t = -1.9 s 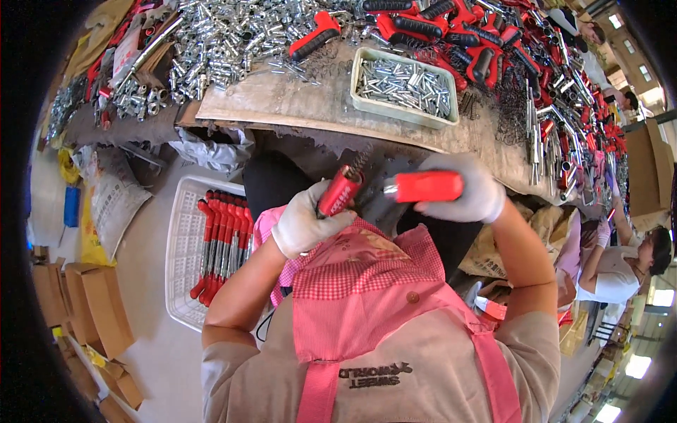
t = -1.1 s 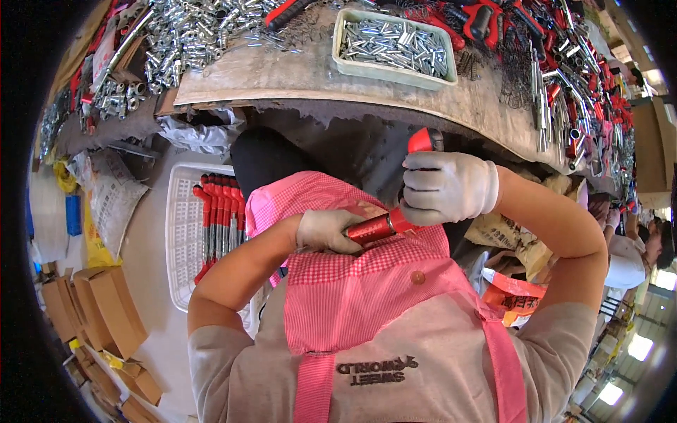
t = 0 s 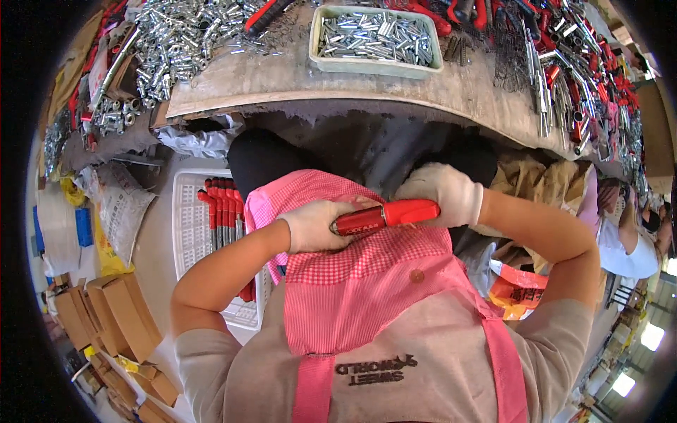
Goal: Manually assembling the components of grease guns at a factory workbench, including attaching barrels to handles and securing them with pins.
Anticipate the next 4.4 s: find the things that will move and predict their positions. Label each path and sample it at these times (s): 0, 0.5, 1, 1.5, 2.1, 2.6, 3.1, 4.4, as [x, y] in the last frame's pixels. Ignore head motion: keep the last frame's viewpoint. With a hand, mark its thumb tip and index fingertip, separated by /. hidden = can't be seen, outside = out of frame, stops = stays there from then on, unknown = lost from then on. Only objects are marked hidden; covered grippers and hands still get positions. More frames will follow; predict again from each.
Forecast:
red and silver grease gun barrel: [355, 222] [321, 134] [368, 224] [369, 226] [372, 232] [361, 227] [363, 210] [392, 229]
red and black pistol-grip handle: [413, 209] [408, 156] [419, 173] [429, 181] [429, 186] [427, 209] [421, 202] [459, 214]
left hand: [353, 243]/[358, 220] [304, 120]/[317, 100] [371, 254]/[378, 233] [374, 252]/[378, 227] [375, 257]/[382, 238] [357, 253]/[368, 235] [362, 236]/[368, 201] [386, 255]/[401, 237]
right hand: [413, 217]/[404, 206] [394, 184]/[387, 141] [427, 204]/[419, 194] [433, 205]/[419, 200] [434, 209]/[417, 203] [423, 219]/[411, 204] [423, 221]/[414, 194] [461, 213]/[451, 204]

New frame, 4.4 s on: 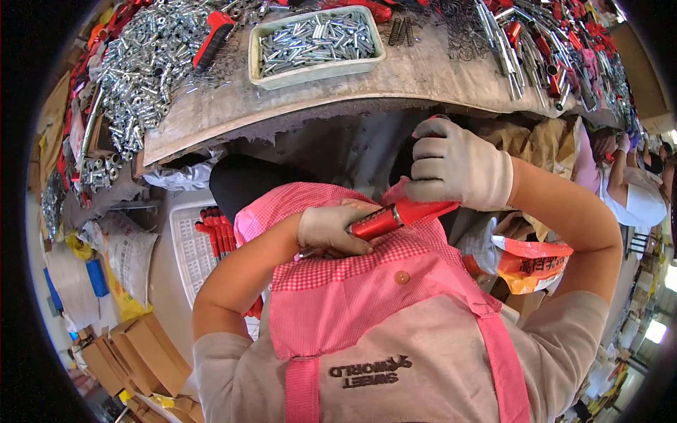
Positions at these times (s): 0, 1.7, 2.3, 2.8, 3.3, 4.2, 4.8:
red and silver grease gun barrel: [370, 225] [196, 145] [209, 149] [214, 143] [195, 149] [190, 138] [197, 123]
red and black pistol-grip handle: [428, 199] [250, 156] [208, 199] [174, 197] [162, 204] [188, 191] [191, 179]
slim silver nozzle insert: hidden hidden outside [233, 72] [199, 99] [193, 79] [200, 71]
left hand: [368, 253]/[382, 232] [154, 118]/[168, 117] [200, 141]/[222, 128] [222, 138]/[227, 119] [200, 146]/[203, 132] [182, 130]/[205, 116] [196, 120]/[205, 111]
right hand: [431, 198]/[416, 190] [252, 188]/[229, 136] [263, 3]/outside [242, 74]/[225, 71] [206, 103]/[193, 104] [191, 6]/[196, 11] outside

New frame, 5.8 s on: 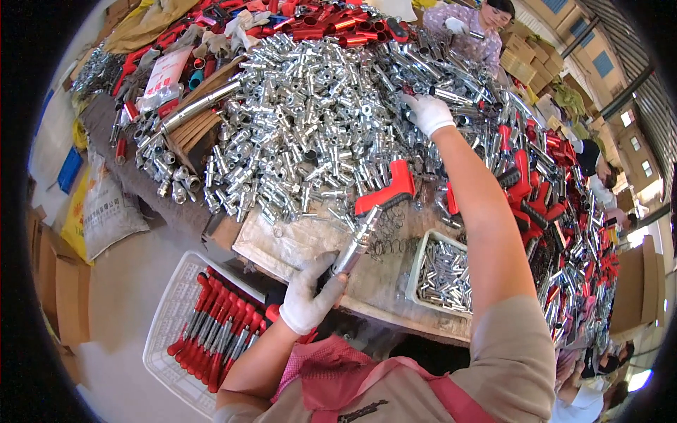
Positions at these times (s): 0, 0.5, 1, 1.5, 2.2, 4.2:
red and silver grease gun barrel: [333, 273] [341, 270] [399, 368] [406, 378] [404, 384] [352, 353]
red and black pistol-grip handle: [291, 326] [305, 341] [327, 379] [325, 383] [329, 387] [359, 362]
silver metal sleeve: [421, 95] [458, 191] [461, 364] [455, 375] [459, 383] hidden
short red metal tube: [408, 91] [437, 187] [443, 201] stops
left hand: [342, 279]/[345, 267] [345, 275]/[350, 262] [411, 373]/[415, 364] [416, 384]/[418, 374] [418, 392]/[419, 378] [342, 336]/[345, 340]
right hand: [414, 113]/[405, 99] [446, 198]/[445, 180] [478, 365]/[466, 367] [462, 394]/[460, 373] [471, 388]/[465, 373] [372, 376]/[378, 357]

